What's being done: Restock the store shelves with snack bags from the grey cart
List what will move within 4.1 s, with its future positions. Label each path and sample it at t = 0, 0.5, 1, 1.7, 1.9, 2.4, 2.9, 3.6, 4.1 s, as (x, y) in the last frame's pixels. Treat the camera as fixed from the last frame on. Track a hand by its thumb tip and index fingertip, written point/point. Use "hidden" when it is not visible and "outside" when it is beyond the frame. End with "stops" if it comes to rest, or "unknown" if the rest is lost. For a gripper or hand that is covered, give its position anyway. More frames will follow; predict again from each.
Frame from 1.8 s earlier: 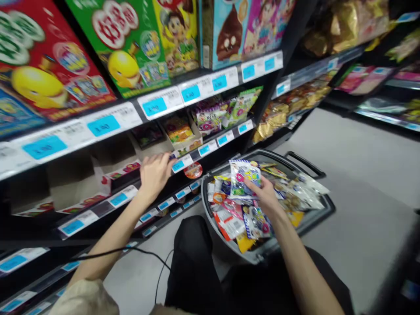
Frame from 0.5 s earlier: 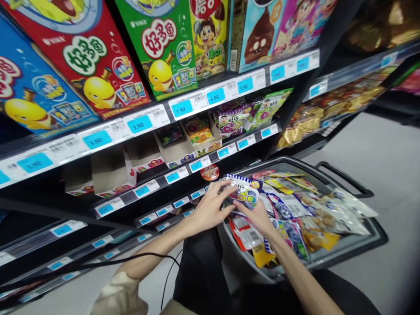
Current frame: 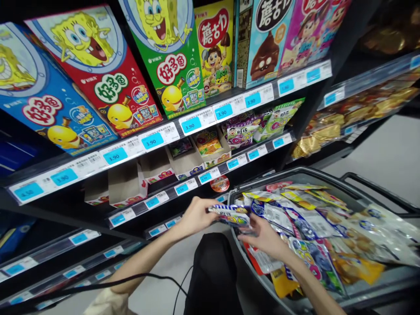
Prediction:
blueberry gummy candy bag: (230, 215) (179, 157) (182, 151) hidden hidden hidden hidden hidden hidden
left hand: (216, 214)/(225, 212) (164, 164)/(173, 154) (173, 144)/(175, 132) (180, 151)/(187, 143) (181, 152)/(188, 144) (190, 158)/(193, 155) (197, 155)/(195, 155) (203, 170)/(196, 163) (204, 171)/(198, 165)
right hand: (238, 234)/(237, 217) (237, 231)/(235, 221) (238, 231)/(235, 222) (240, 230)/(235, 224) (239, 231)/(236, 224) (241, 229)/(236, 222) (315, 196)/(316, 196) (309, 197)/(308, 196) (312, 207)/(314, 201)

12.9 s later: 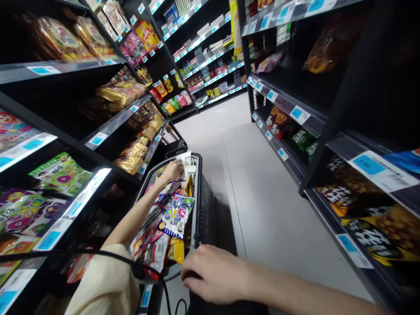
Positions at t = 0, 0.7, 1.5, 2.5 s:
cream potato snack bag: (186, 171) (220, 207) (216, 198) (227, 209)
left hand: (184, 168)/(183, 170) (217, 191)/(218, 183) (210, 203)/(211, 188) (216, 232)/(233, 224)
right hand: (187, 285)/(183, 289) (229, 201)/(222, 201) (217, 206)/(216, 207) (224, 196)/(210, 198)

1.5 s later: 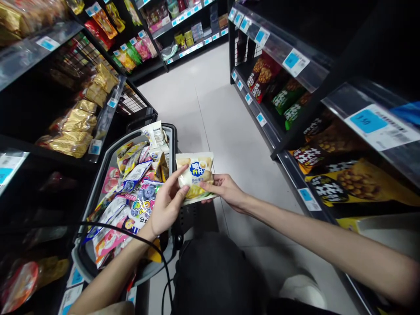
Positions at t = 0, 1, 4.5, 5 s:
cream potato snack bag: (196, 177) (208, 187) hidden hidden
left hand: (189, 185)/(188, 166) (198, 215)/(217, 205) (179, 222)/(191, 227) (183, 225)/(191, 229)
right hand: (197, 187)/(196, 187) (205, 173)/(187, 178) unknown

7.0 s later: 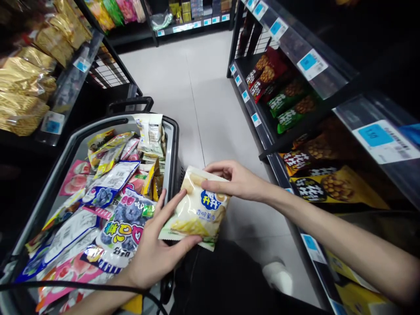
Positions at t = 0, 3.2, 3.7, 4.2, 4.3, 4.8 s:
cream potato snack bag: (150, 133) (150, 133) (150, 133) (150, 133) (149, 139) (161, 194)
left hand: (195, 232)/(184, 192) (192, 227)/(205, 225) (193, 228)/(203, 228) (193, 232)/(202, 231) (193, 231)/(202, 230) (180, 231)/(185, 194)
right hand: (199, 190)/(196, 182) (340, 214)/(351, 207) (220, 192)/(211, 169) (160, 139)/(151, 128) (158, 140)/(146, 130) (184, 213)/(181, 229)

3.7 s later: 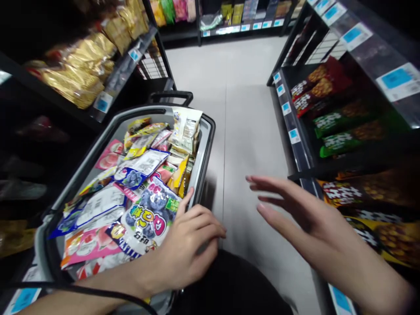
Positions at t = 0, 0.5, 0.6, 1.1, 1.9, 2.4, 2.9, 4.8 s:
cream potato snack bag: (186, 127) (186, 127) (183, 132) (189, 191) (223, 192) (216, 187) (217, 187) hidden
left hand: (216, 237)/(228, 241) (215, 241)/(226, 243) (215, 240)/(226, 243) (211, 238)/(215, 199) (208, 209)/(208, 194) (203, 210)/(198, 188) (202, 212)/(204, 185) unknown
right hand: (259, 209)/(251, 180) (195, 135)/(189, 122) (195, 135)/(186, 123) (221, 221)/(215, 238) (239, 160)/(236, 168) (227, 210)/(221, 179) (221, 183)/(218, 187) unknown

